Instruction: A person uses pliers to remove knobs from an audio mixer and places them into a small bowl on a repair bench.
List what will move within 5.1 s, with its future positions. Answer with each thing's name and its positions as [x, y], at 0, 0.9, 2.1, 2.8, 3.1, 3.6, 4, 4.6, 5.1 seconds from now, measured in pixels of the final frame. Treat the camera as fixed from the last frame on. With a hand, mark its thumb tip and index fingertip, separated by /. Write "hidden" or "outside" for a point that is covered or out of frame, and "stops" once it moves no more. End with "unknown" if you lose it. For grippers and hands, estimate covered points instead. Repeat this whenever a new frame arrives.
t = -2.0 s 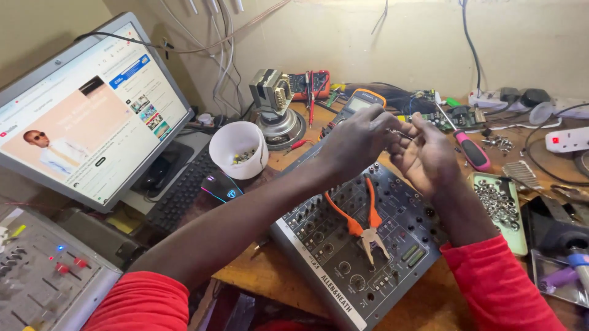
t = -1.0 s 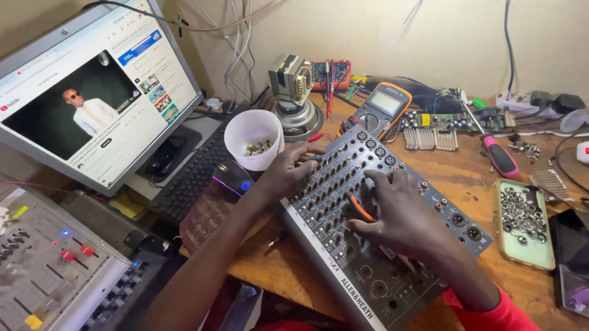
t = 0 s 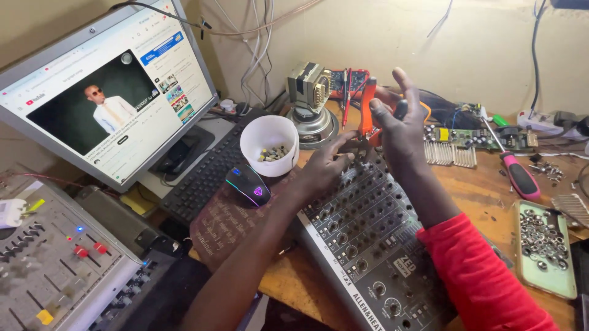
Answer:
orange-handled pliers: [371, 124] [369, 125] [368, 127] [364, 132] [367, 127] [368, 126] [366, 132] [358, 125] [365, 134]
left hand: [350, 155]/[361, 133] [366, 141]/[374, 144] [368, 131]/[382, 122] [369, 137]/[378, 130] [376, 137]/[387, 129] [362, 133]/[372, 113] [366, 141]/[368, 125] [360, 133]/[369, 115] [350, 148]/[360, 127]
right hand: [374, 101]/[399, 74] [354, 125]/[383, 86] [358, 132]/[364, 97] [363, 136]/[359, 88] [361, 128]/[371, 89] [361, 118]/[374, 84] [364, 140]/[363, 104] [344, 139]/[350, 90] [362, 132]/[341, 119]

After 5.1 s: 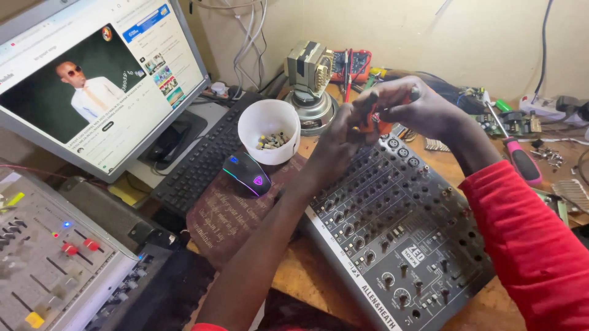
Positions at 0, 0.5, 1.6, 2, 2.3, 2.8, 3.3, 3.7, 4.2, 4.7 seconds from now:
orange-handled pliers: [377, 121] [376, 110] [383, 122] [384, 116] [381, 118] [393, 117] [447, 104] [445, 100] [451, 104] [455, 105]
left hand: [359, 136]/[371, 113] [378, 118]/[388, 100] [374, 113]/[385, 103] [386, 103]/[391, 86] [384, 103]/[388, 91] [389, 126]/[378, 118] [373, 144]/[370, 147] [380, 143]/[363, 149] [381, 147]/[367, 147] [380, 152]/[379, 149]
right hand: [374, 119]/[352, 104] [361, 113]/[374, 74] [376, 95]/[375, 82] [378, 92]/[380, 72] [380, 98]/[383, 73] [383, 113]/[376, 94] [510, 54]/[493, 52] [523, 50]/[494, 54] [533, 45]/[502, 52] [534, 47]/[503, 53]

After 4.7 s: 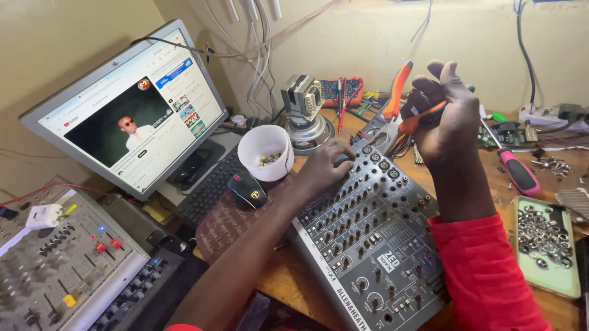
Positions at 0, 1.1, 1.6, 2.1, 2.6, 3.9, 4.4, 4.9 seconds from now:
orange-handled pliers: [400, 116] [395, 119] [395, 119] [366, 125] [346, 120] [341, 128] [349, 129] [388, 123]
left hand: [353, 163]/[354, 161] [354, 160]/[353, 158] [353, 161]/[351, 159] [351, 133]/[350, 123] [348, 119]/[354, 111] [340, 134]/[353, 127] [336, 160]/[342, 144] [352, 160]/[351, 156]
right hand: [453, 62]/[433, 70] [444, 64]/[425, 69] [445, 64]/[426, 71] [392, 79]/[381, 80] [339, 119]/[351, 90] [318, 127]/[345, 94] [356, 122]/[348, 89] [401, 102]/[411, 74]

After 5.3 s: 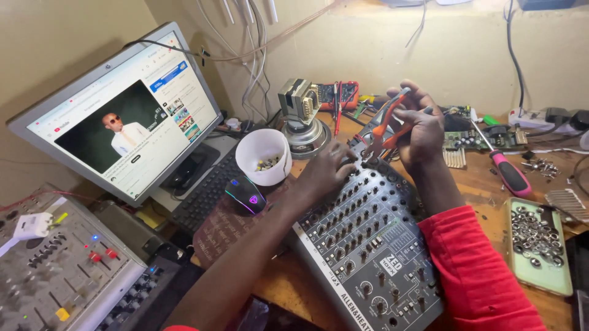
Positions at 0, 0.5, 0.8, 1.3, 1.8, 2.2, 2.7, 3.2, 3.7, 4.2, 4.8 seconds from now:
orange-handled pliers: [384, 131] [383, 131] [383, 131] [380, 133] [377, 133] [378, 134] [376, 134] [373, 134] [385, 131] [385, 110] [317, 162]
left hand: [357, 168]/[352, 163] [355, 166]/[352, 163] [360, 164]/[344, 164] [354, 166]/[343, 165] [352, 166]/[345, 162] [353, 171]/[353, 165] [358, 170]/[354, 165] [355, 168]/[351, 162] [518, 185]/[522, 177] [400, 144]/[411, 133] [293, 205]/[303, 188]
right hand: [394, 111]/[404, 84] [395, 112]/[404, 85] [393, 112]/[401, 85] [386, 111]/[388, 82] [384, 111]/[383, 85] [385, 111]/[385, 86] [383, 113]/[380, 88] [376, 113]/[374, 90] [398, 104]/[399, 87] [382, 119]/[383, 92] [320, 128]/[325, 101]

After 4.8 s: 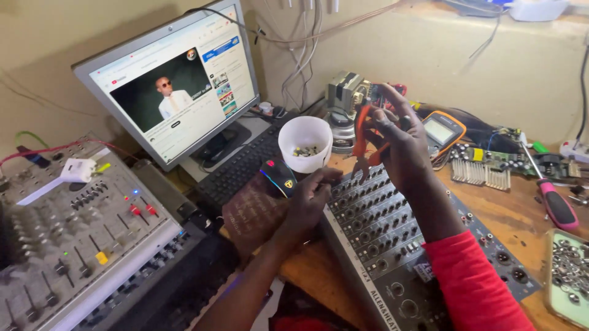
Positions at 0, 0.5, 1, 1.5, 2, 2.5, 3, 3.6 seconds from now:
orange-handled pliers: [365, 147] [320, 153] [316, 156] [316, 164] [312, 159] [313, 160] [314, 164] [322, 163]
left hand: [330, 187]/[342, 172] [323, 171]/[329, 171] [325, 172]/[330, 171] [322, 179]/[326, 180] [322, 171]/[330, 174] [323, 170]/[329, 169] [319, 171]/[325, 173] [319, 173]/[326, 175]
right hand: [377, 113]/[383, 87] [309, 147]/[320, 107] [309, 157]/[312, 111] [310, 151]/[291, 141] [308, 169]/[301, 133] [309, 162]/[304, 124] [307, 160]/[292, 135] [325, 152]/[302, 138]

